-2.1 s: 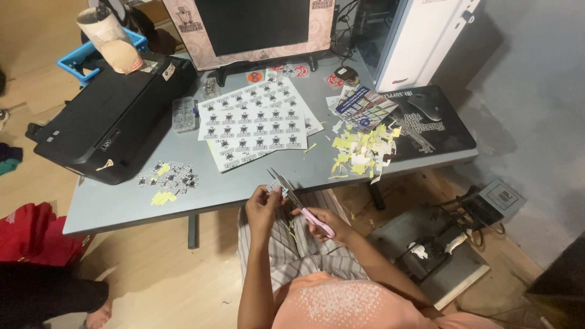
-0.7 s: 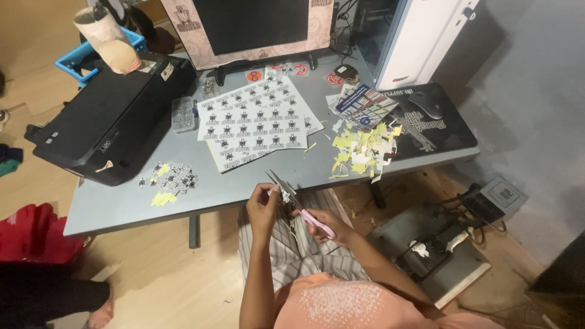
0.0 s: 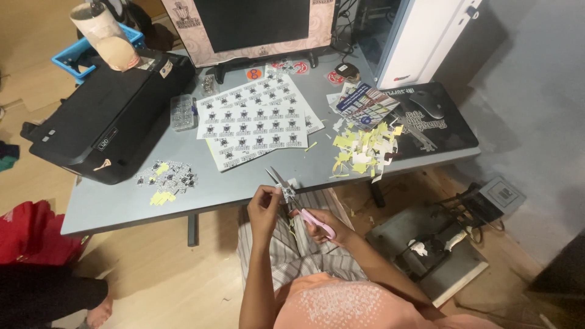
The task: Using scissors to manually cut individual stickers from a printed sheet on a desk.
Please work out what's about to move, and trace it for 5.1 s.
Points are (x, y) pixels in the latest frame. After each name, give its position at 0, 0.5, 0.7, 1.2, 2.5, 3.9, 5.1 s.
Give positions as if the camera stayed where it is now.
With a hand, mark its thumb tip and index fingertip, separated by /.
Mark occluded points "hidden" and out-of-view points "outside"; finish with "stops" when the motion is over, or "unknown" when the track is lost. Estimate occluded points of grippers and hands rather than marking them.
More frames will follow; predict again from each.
right hand: (304, 229)/(302, 220) (300, 223)/(303, 220) (301, 225)/(303, 218) (304, 231)/(298, 215) (308, 232)/(298, 214) (306, 231)/(297, 216) (303, 230)/(294, 206)

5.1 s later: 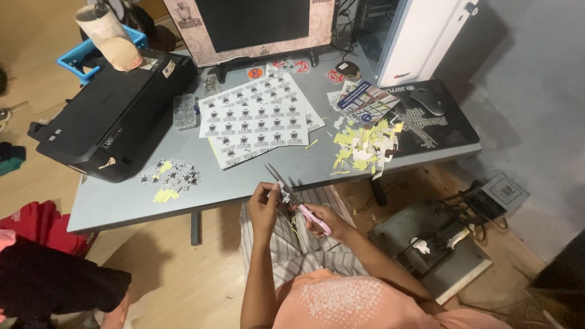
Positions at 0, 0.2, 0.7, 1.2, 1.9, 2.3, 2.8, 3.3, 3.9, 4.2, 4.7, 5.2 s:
pink-handled scissors: (297, 200) (297, 200) (297, 198) (304, 194) (310, 191) (309, 191) (309, 192) (307, 202) (303, 208) (300, 202) stops
small trimmed logo sticker: (283, 194) (282, 194) (281, 192) (261, 188) hidden hidden hidden hidden hidden hidden hidden hidden
partly cut sticker sheet: (257, 123) (257, 123) (257, 123) (257, 123) (257, 123) (259, 122) (257, 124) (266, 148) (267, 155) stops
left hand: (278, 186)/(281, 192) (276, 186)/(279, 190) (278, 185)/(277, 186) (256, 183)/(253, 180) (206, 167)/(197, 166) (261, 137)/(235, 142) (247, 138)/(229, 134) (258, 162)/(257, 151) (277, 180)/(261, 161) (281, 180)/(265, 158) stops
right hand: (304, 226)/(295, 203) (303, 226)/(294, 206) (303, 224)/(295, 202) (306, 196)/(308, 213) (310, 206)/(305, 199) (311, 207)/(305, 203) (311, 207)/(304, 204) (312, 219)/(300, 215) (307, 228)/(302, 225) (303, 223)/(298, 213) (302, 220)/(299, 213) (300, 219)/(299, 215)

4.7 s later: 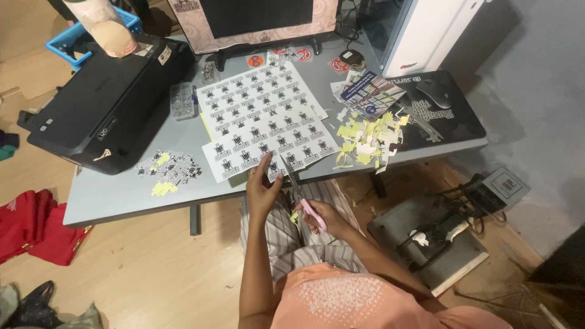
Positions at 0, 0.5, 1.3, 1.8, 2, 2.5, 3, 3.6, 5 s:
pink-handled scissors: (299, 193) (299, 193) (299, 194) (298, 199) (307, 194) (308, 206) (295, 201) (294, 199) (290, 187)
partly cut sticker sheet: (270, 147) (270, 148) (269, 149) (265, 145) (249, 140) (298, 173) stops
left hand: (282, 175)/(267, 151) (281, 175)/(267, 151) (280, 174)/(265, 151) (272, 165)/(261, 148) (256, 160)/(248, 142) (267, 169)/(251, 145) (259, 163)/(253, 149) (261, 167)/(260, 157) (264, 172)/(262, 161)
right hand: (302, 215)/(299, 207) (300, 214)/(299, 209) (298, 215)/(300, 213) (303, 217)/(306, 220) (318, 222)/(318, 217) (327, 233)/(320, 228) (310, 201)/(294, 220) (296, 209)/(293, 220) (291, 198)/(293, 209)

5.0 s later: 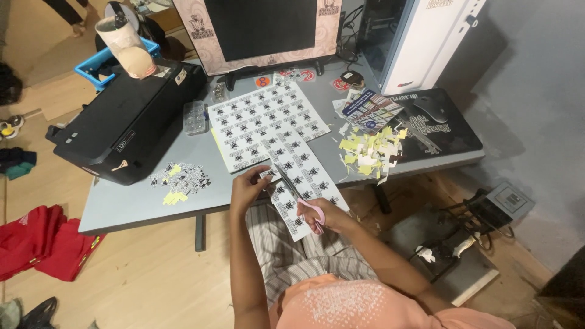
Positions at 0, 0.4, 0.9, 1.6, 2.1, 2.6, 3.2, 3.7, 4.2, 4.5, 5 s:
pink-handled scissors: (296, 194) (295, 190) (296, 176) (301, 139) (304, 139) (301, 144) (309, 195) (300, 209) stops
partly cut sticker sheet: (302, 182) (300, 179) (294, 157) (300, 137) stops
square-cut logo sticker: hidden (269, 172) (264, 168) (283, 160) (285, 157) (290, 164) (277, 176) (278, 191) stops
left hand: (271, 180)/(269, 170) (271, 176)/(269, 168) (262, 173)/(261, 164) (289, 162)/(284, 153) (290, 163)/(288, 163) (290, 166)/(289, 165) (279, 180)/(272, 176) (279, 196)/(273, 195) (282, 197)/(277, 199) (281, 198)/(276, 200) (288, 195)/(271, 196)
right hand: (297, 204)/(299, 216) (296, 207)/(301, 213) (295, 193)/(303, 194) (293, 166)/(295, 152) (296, 165)/(297, 152) (297, 168)/(296, 155) (307, 219)/(309, 198) (303, 215)/(303, 224) (301, 227)/(301, 227) stops

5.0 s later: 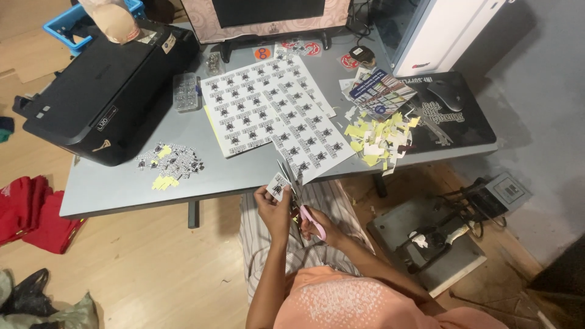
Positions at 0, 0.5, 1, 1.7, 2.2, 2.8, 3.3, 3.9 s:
right hand: (302, 221)/(299, 219) (302, 220)/(298, 220) (300, 221)/(303, 221) (301, 223)/(299, 213) (301, 222)/(298, 212) (304, 222)/(299, 211) (308, 208)/(301, 210) (304, 222)/(300, 211)

